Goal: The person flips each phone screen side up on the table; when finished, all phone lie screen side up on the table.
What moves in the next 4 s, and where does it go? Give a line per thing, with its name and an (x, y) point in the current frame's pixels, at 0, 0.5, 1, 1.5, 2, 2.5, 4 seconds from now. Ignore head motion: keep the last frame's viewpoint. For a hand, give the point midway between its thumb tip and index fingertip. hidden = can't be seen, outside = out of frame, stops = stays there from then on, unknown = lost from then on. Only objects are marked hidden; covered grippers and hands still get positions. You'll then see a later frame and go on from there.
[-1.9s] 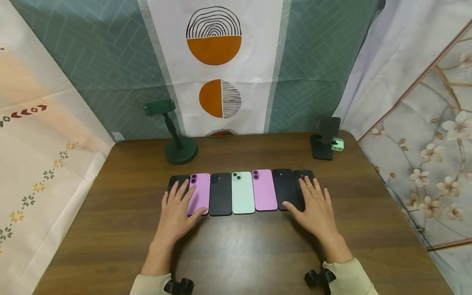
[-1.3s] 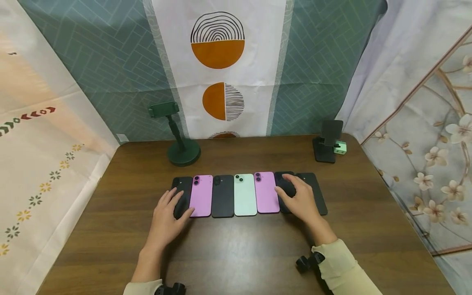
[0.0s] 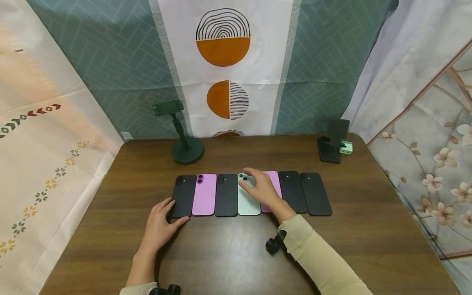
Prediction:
left hand: (178, 210) (179, 208) (179, 207) (179, 207) (179, 207) (180, 208) (178, 199)
right hand: (238, 177) (223, 175) (208, 174) (200, 176) (191, 179) (189, 178) (187, 174)

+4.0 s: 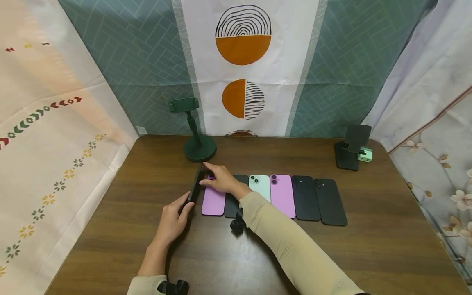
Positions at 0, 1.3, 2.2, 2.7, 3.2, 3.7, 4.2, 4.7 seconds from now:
left hand: (189, 197) (178, 197) (179, 199) (178, 198) (183, 198) (200, 201) (209, 208) (213, 209)
right hand: (199, 172) (198, 173) (200, 174) (199, 177) (205, 175) (220, 173) (223, 179) (222, 180)

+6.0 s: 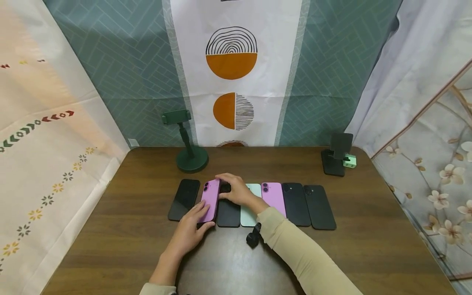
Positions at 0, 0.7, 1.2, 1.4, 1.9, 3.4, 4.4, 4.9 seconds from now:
left hand: (209, 215) (207, 210) (201, 208) (198, 207) (196, 211) (204, 213) (225, 214) (230, 218)
right hand: (214, 186) (210, 186) (209, 185) (210, 184) (207, 187) (216, 183) (236, 184) (234, 188)

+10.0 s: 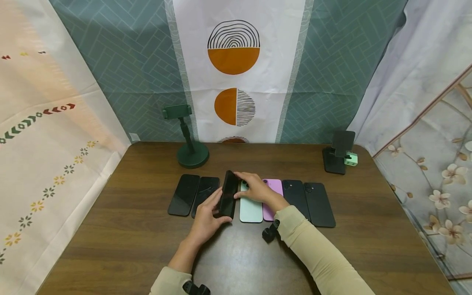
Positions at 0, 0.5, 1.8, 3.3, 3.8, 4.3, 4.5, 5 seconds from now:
left hand: (225, 205) (223, 207) (225, 212) (246, 214) (250, 215) (255, 213) stops
right hand: (231, 184) (231, 185) (232, 186) (252, 184) (254, 185) stops

